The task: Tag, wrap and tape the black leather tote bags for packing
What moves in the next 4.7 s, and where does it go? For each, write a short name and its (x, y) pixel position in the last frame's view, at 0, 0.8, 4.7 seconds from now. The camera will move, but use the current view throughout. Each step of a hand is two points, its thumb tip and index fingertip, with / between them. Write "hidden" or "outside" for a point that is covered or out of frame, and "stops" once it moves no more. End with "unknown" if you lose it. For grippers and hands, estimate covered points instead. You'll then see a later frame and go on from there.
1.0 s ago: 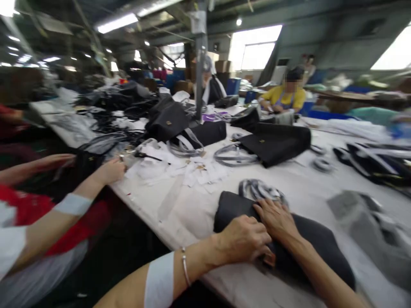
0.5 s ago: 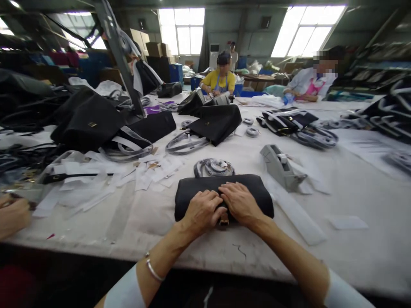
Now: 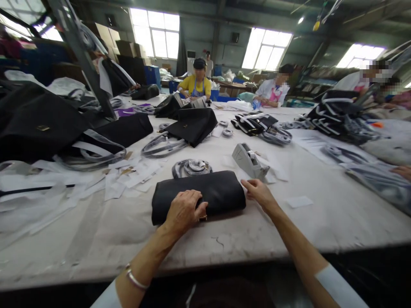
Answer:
white wrapping strip: (246, 186) (252, 186) (193, 191)
left hand: (204, 203)/(202, 199) (204, 203)/(201, 198) outside
right hand: (241, 182)/(244, 184) (253, 185)/(252, 188) (206, 205)/(196, 199)

